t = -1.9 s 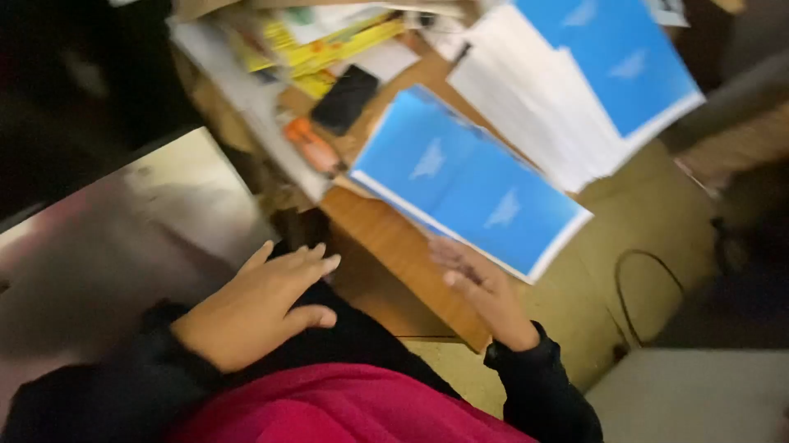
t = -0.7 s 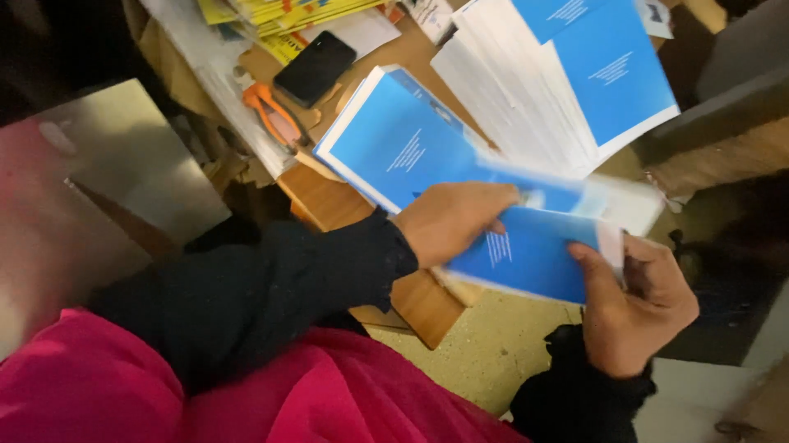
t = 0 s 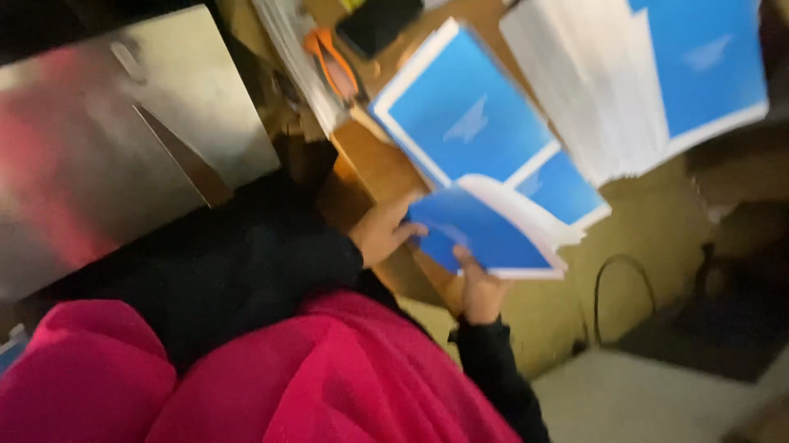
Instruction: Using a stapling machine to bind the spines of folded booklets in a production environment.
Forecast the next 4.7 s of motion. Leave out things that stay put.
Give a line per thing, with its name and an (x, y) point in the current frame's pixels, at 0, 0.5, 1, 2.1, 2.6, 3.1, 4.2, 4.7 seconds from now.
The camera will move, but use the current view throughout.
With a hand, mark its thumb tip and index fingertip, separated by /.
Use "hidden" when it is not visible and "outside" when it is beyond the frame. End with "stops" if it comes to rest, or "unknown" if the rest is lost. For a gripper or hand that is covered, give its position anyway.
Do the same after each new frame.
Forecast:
blue folded booklet: (487, 231) (446, 257) (195, 172) outside (13, 151) outside outside outside
left hand: (428, 228)/(430, 198) (363, 232)/(365, 239) outside/(22, 224) outside outside outside outside (401, 132)/(422, 119)
right hand: (463, 257)/(480, 244) (487, 246)/(491, 252) (296, 156)/(300, 136) outside outside outside (158, 278)/(166, 287) (534, 233)/(531, 218)

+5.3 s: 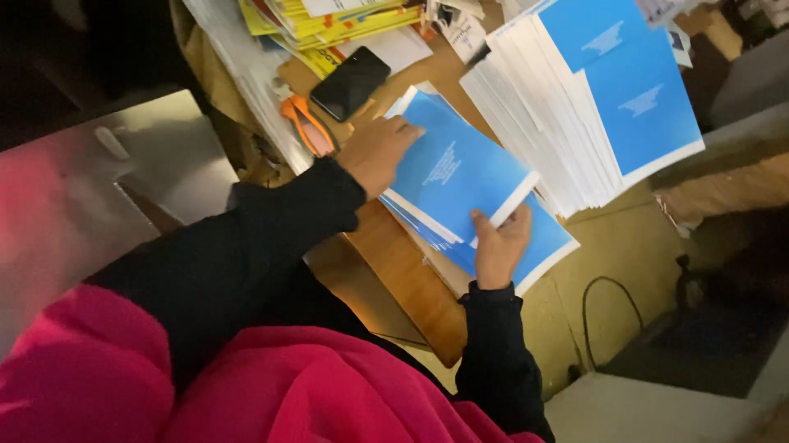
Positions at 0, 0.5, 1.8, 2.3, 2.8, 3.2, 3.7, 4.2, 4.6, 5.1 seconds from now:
blue folded booklet: (454, 169) (444, 172) (447, 244) (362, 260) (114, 87) (44, 195) outside outside outside (90, 369)
left hand: (386, 151)/(419, 139) (385, 143)/(415, 118) (378, 259)/(376, 232) (254, 292)/(241, 295) outside outside outside outside outside (25, 409)/outside
right hand: (476, 212)/(502, 200) (469, 205)/(481, 193) (411, 264)/(441, 250) (363, 266)/(373, 275) (159, 136)/(179, 149) (98, 145)/(111, 125) outside outside outside (153, 305)/(155, 275)

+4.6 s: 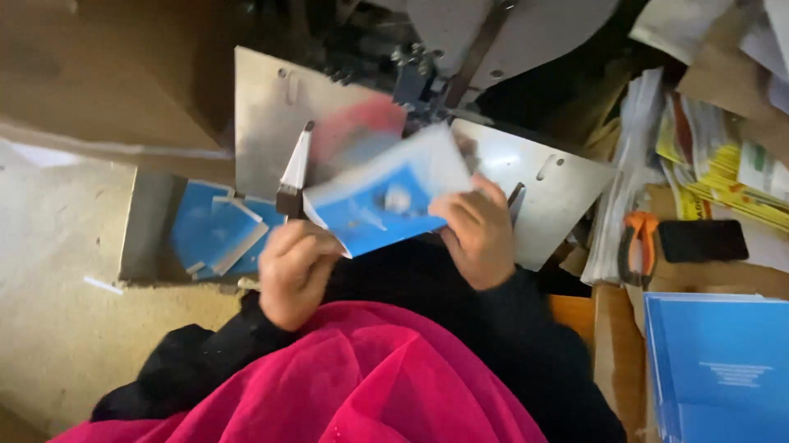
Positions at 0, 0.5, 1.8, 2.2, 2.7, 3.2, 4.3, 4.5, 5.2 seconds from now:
blue folded booklet: (388, 197) (375, 261) hidden (378, 253) stops
blue folded booklet: outside outside outside outside outside (572, 346) (376, 149) (373, 148) (420, 173)
left hand: (342, 247)/(344, 253) (357, 260)/(327, 231) outside outside/(685, 424) (633, 381)/(644, 386) (493, 302)/(480, 266) (309, 82)/(290, 88) (307, 89)/(294, 92) (371, 198)/(355, 190)
right hand: (434, 217)/(432, 207) (503, 289)/(521, 274) outside outside outside (640, 354)/(645, 361) (459, 124)/(466, 123) (453, 123)/(464, 123) (444, 195)/(459, 129)

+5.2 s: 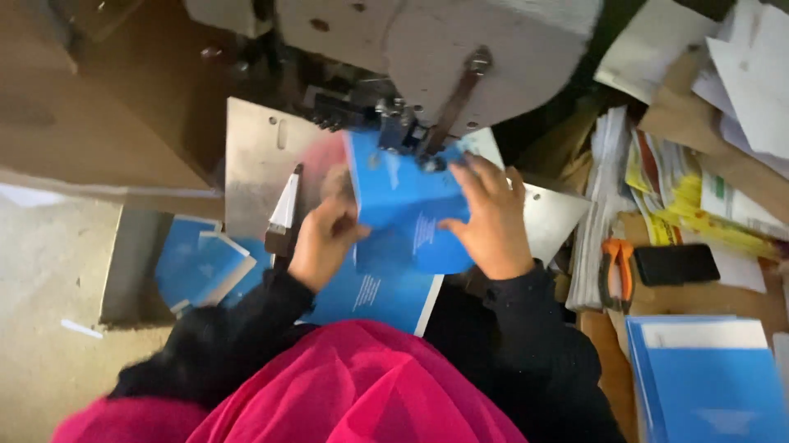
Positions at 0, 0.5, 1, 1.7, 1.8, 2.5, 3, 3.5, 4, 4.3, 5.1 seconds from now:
blue folded booklet: (417, 207) (329, 299) hidden hidden hidden hidden (376, 299) stops
blue folded booklet: (705, 384) (705, 384) (705, 384) (757, 415) outside outside (622, 414) (646, 223) (440, 203) (370, 192) (414, 214)
left hand: (371, 231)/(356, 225) (332, 272)/(311, 269) (669, 356)/(739, 377) (761, 369)/outside outside (639, 419)/(645, 401) (561, 368)/(555, 375) (512, 242)/(518, 245) (376, 176)/(372, 179) (299, 126)/(285, 130) (370, 231)/(353, 224)
right hand: (440, 227)/(452, 167) (413, 307)/(417, 271) outside outside outside outside outside (723, 345)/(752, 309) (511, 201)/(524, 195) (443, 165)/(452, 167) (432, 225)/(441, 177)

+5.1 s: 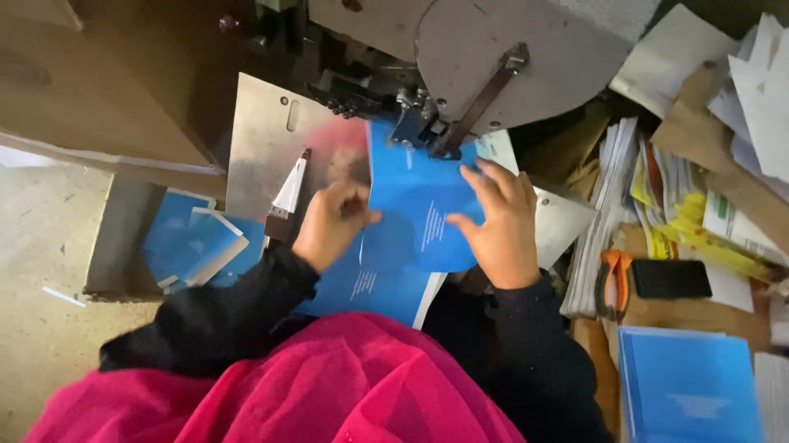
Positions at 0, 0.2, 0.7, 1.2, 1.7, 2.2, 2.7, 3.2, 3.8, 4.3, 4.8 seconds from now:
blue folded booklet: (425, 203) (414, 195) (421, 281) (392, 308) (390, 303) (388, 298) stops
blue folded booklet: outside outside outside outside outside outside outside outside (563, 349) (536, 235) (377, 186)
left hand: (383, 218)/(367, 209) (392, 265)/(384, 266) (430, 397)/(439, 388) (560, 394)/(567, 415) outside outside outside outside (497, 325)/(477, 331) (479, 207)/(477, 212) (311, 119)/(297, 126)
right hand: (447, 216)/(462, 167) (440, 238)/(450, 192) (494, 289)/(479, 275) (424, 323)/(444, 283) outside outside outside outside (661, 408)/(673, 396) (603, 260)/(635, 268) (459, 171)/(467, 171)

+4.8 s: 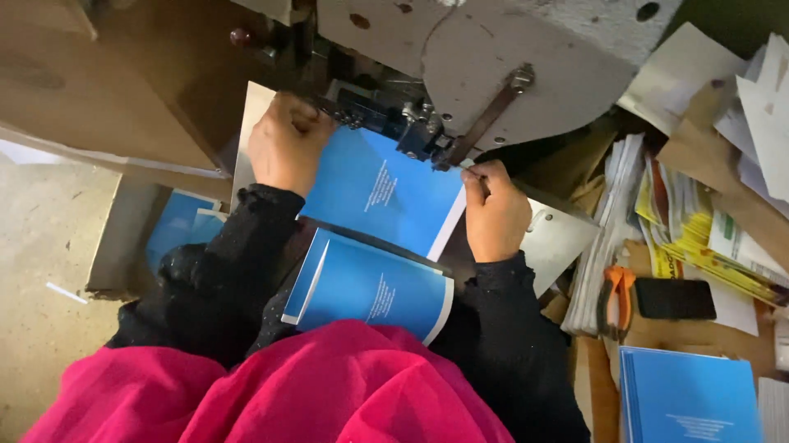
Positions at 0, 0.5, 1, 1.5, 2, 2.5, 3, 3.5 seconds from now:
blue folded booklet: (385, 187) (432, 208) (418, 196) (371, 308) (377, 303) (361, 314) (170, 290) (187, 282)
left hand: (324, 118)/(310, 123) (396, 179)/(388, 162) (382, 256)/(368, 255) (389, 298)/(402, 277) (371, 314)/(379, 268) (350, 332)/(359, 280) (107, 305)/(132, 263) (116, 293)/(160, 275)
right hand: (466, 174)/(474, 175) (469, 175)/(472, 172) (438, 246)/(451, 195) (380, 327)/(405, 310) (412, 324)/(417, 297) (405, 332)/(406, 309) (406, 319)/(403, 302) (404, 318)/(401, 301)

